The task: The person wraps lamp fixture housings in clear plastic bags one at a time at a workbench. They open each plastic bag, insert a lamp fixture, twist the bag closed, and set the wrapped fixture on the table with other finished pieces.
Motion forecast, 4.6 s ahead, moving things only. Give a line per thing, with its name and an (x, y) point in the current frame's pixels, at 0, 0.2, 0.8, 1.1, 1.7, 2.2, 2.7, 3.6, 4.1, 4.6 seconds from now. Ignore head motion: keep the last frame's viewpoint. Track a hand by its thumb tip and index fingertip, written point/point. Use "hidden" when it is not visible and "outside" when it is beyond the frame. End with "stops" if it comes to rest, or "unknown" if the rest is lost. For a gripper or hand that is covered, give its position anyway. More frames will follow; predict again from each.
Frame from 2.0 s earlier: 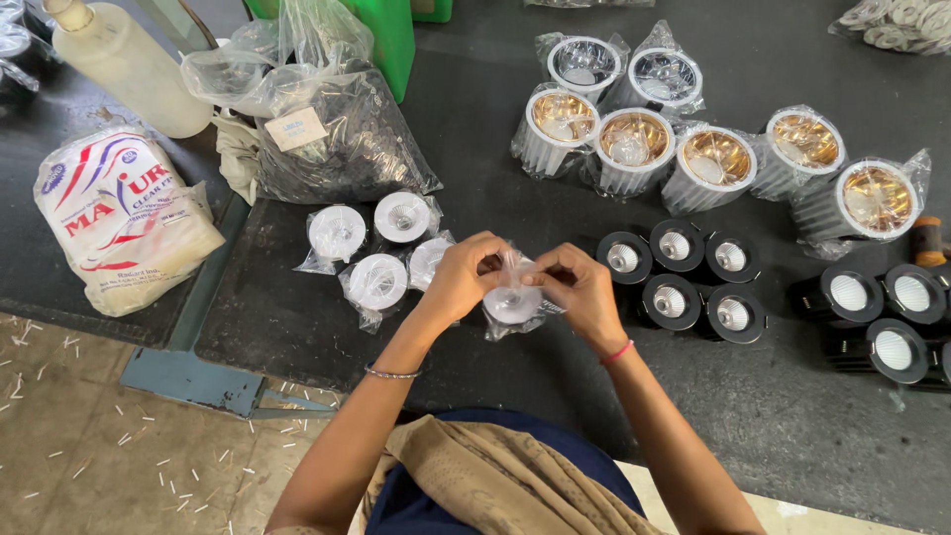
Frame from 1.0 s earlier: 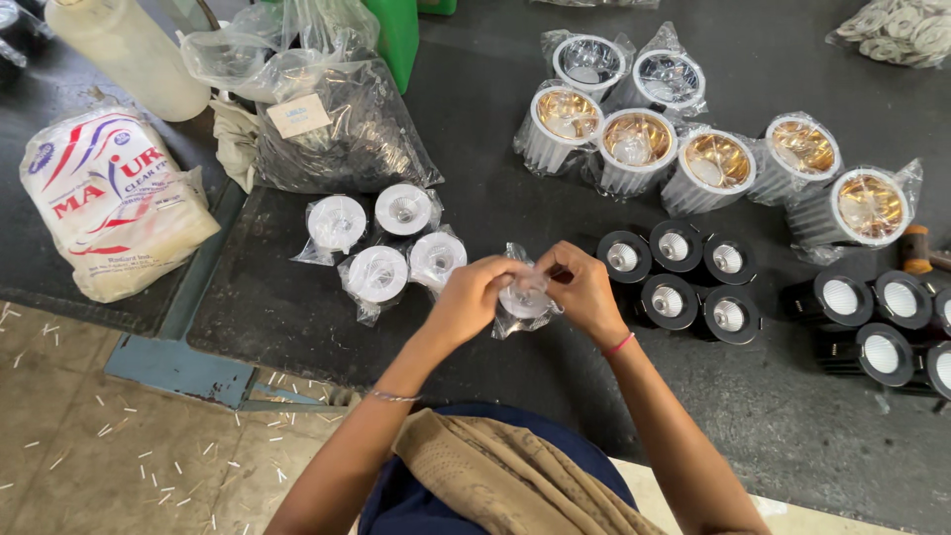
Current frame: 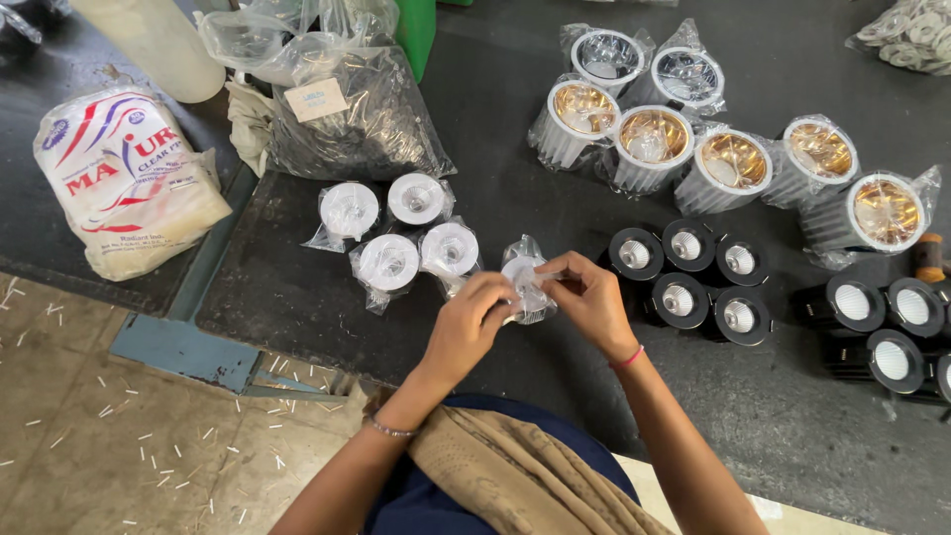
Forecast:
white lamp fixture in clear bag: (525, 285) (525, 282) (525, 284) (526, 284) (524, 288) (526, 285) (526, 283) (527, 282) (524, 242) (475, 189)
left hand: (516, 311)/(513, 293) (516, 329)/(516, 305) (516, 326)/(514, 308) (516, 332)/(514, 310) (502, 346)/(511, 329) (496, 340)/(509, 329) (500, 337)/(523, 316) (514, 329)/(515, 312) (493, 312)/(480, 275) (426, 313)/(411, 281)
right hand: (543, 284)/(541, 272) (543, 292)/(540, 279) (542, 318)/(535, 292) (541, 326)/(535, 304) (539, 335)/(526, 322) (548, 333)/(522, 321) (560, 331)/(540, 320) (539, 334)/(538, 310) (526, 279)/(515, 252) (490, 220)/(481, 184)

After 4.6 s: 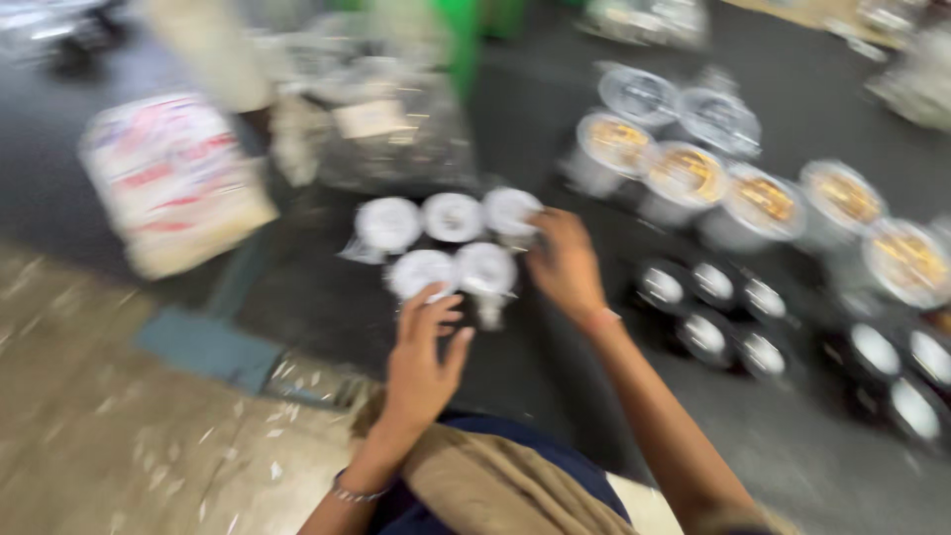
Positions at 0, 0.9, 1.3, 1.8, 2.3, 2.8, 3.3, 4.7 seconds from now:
clear plastic bag: hidden hidden hidden hidden hidden (170, 198) (188, 177) (429, 322)
left hand: (466, 329)/(455, 298) (130, 202)/(132, 173) (135, 216)/(134, 183) (75, 204)/(69, 185) (89, 211)/(83, 190) (152, 233)/(93, 163) (143, 168)/(141, 157) (447, 228)/(434, 232)
right hand: (531, 244)/(526, 209) (191, 216)/(168, 208) (158, 194)/(136, 179) (150, 189)/(135, 179) (168, 189)/(158, 185) (190, 201)/(187, 191) (239, 190)/(239, 180) (495, 316)/(483, 298)

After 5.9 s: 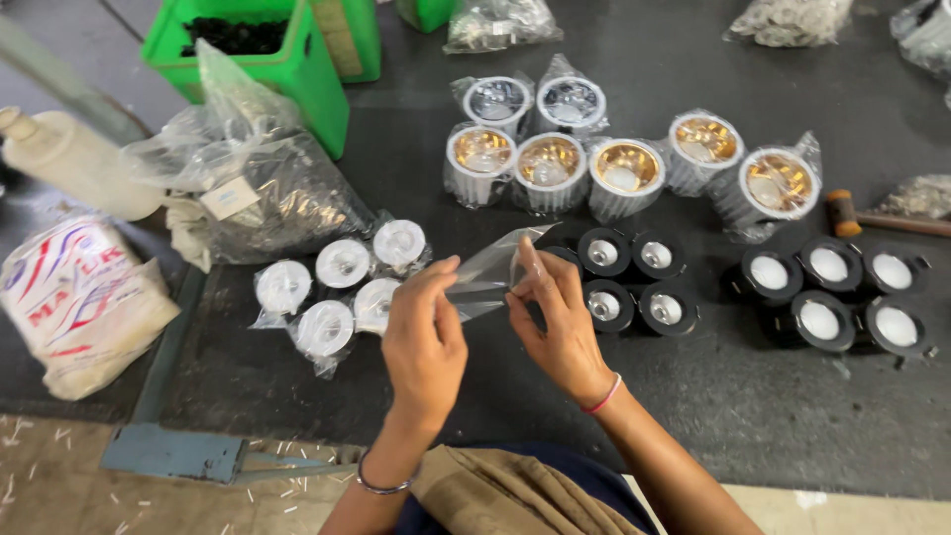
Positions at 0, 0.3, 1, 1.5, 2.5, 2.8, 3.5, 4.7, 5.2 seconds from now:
black lamp fixture: (560, 265) (560, 265) (585, 261) (517, 308) (502, 305) (499, 301) (491, 303) (486, 308) (493, 333)
clear plastic bag: (490, 275) (474, 272) (471, 253) (463, 270) (464, 268) (463, 275) (481, 289) (510, 308) (498, 333)
left hand: (442, 293)/(449, 276) (467, 320)/(484, 291) (478, 302)/(503, 264) (484, 325)/(502, 279) (497, 345)/(525, 290) (513, 346)/(534, 291) (498, 321)/(509, 283) (490, 343)/(482, 281) (494, 369)/(482, 295)
right hand: (511, 306)/(518, 249) (567, 310)/(559, 277) (571, 289)/(596, 231) (535, 312)/(529, 301) (516, 331)/(517, 317) (511, 321)/(508, 300) (488, 337)/(484, 284) (597, 301)/(585, 289) (519, 334)/(512, 297)

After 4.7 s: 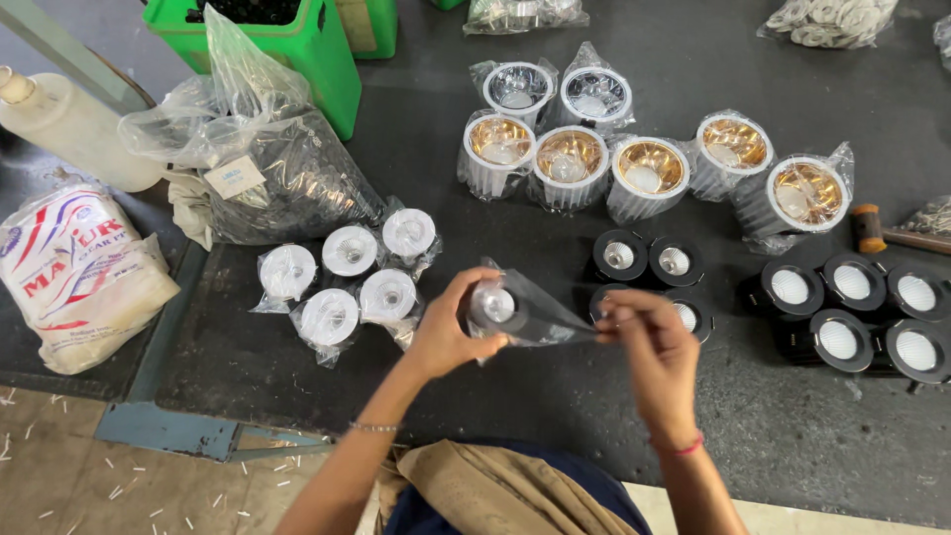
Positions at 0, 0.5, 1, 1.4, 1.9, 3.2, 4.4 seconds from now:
black lamp fixture: (495, 306) (492, 335) (494, 336) (497, 334) (496, 335) (469, 342) (469, 350)
clear plastic bag: (523, 311) (504, 335) (498, 339) (500, 330) (497, 330) (469, 339) (468, 347)
left hand: (500, 344)/(495, 279) (502, 371)/(493, 293) (487, 331)/(486, 301) (496, 315)/(478, 310) (481, 325)/(487, 311) (470, 381)/(460, 362) (474, 414)/(482, 387)
right hand: (616, 310)/(602, 296) (530, 337)/(524, 298) (505, 325)/(500, 296) (503, 313)/(510, 307) (510, 346)/(498, 295) (497, 350)/(490, 337) (504, 385)/(491, 377)

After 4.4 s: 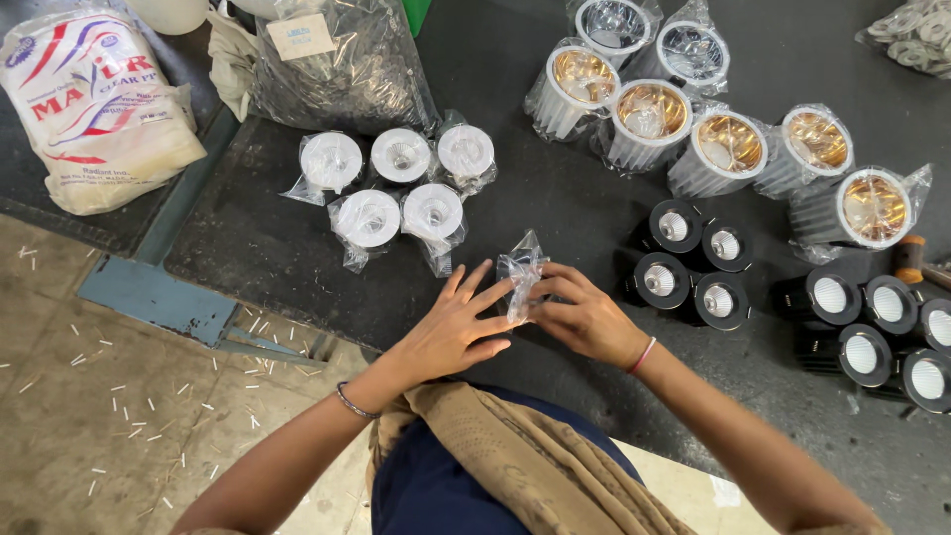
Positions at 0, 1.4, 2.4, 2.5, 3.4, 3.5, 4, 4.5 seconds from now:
black lamp fixture: (520, 279) (520, 280) (529, 279) (530, 278) (593, 219) stops
clear plastic bag: (520, 276) (520, 275) (529, 274) (530, 275) (590, 222) stops
left hand: (504, 346)/(519, 322) (516, 308)/(514, 283) (520, 298)/(527, 273) (521, 298)/(526, 265) (177, 211)/(149, 180) (104, 193)/(94, 173) (100, 152)/(76, 124) (89, 139)/(77, 127)
right hand: (540, 324)/(531, 314) (557, 316)/(529, 308) (536, 319)/(548, 257) (534, 317)/(545, 240) (279, 197)/(273, 170) (215, 194)/(209, 180) (123, 132)/(115, 124) (115, 124)/(117, 120)

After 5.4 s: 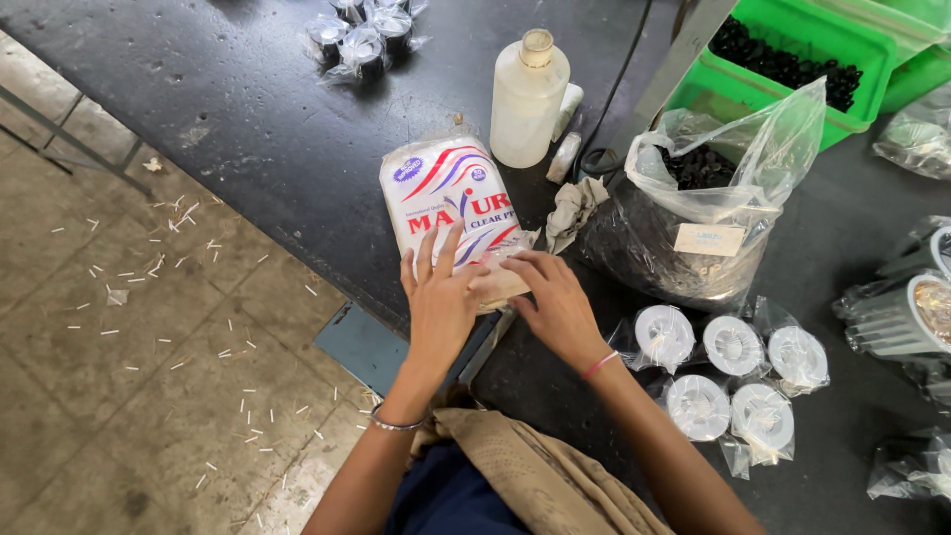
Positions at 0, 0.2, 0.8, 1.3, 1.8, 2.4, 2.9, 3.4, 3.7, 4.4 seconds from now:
clear plastic bag: hidden hidden hidden (506, 265) (518, 274) (571, 297) (603, 350) (704, 439) outside outside
left hand: (487, 290)/(483, 270) (489, 301)/(482, 294) (495, 292)/(491, 289) (496, 291)/(488, 289) (486, 280)/(493, 272) (555, 308)/(552, 284) (657, 379)/(648, 376) (827, 516)/(789, 498) outside outside
right hand: (510, 303)/(505, 262) (525, 300)/(520, 268) (538, 292)/(536, 274) (513, 280)/(517, 275) (550, 278)/(548, 275) (618, 315)/(618, 311) (696, 358)/(709, 356) (812, 497)/(818, 483) outside outside

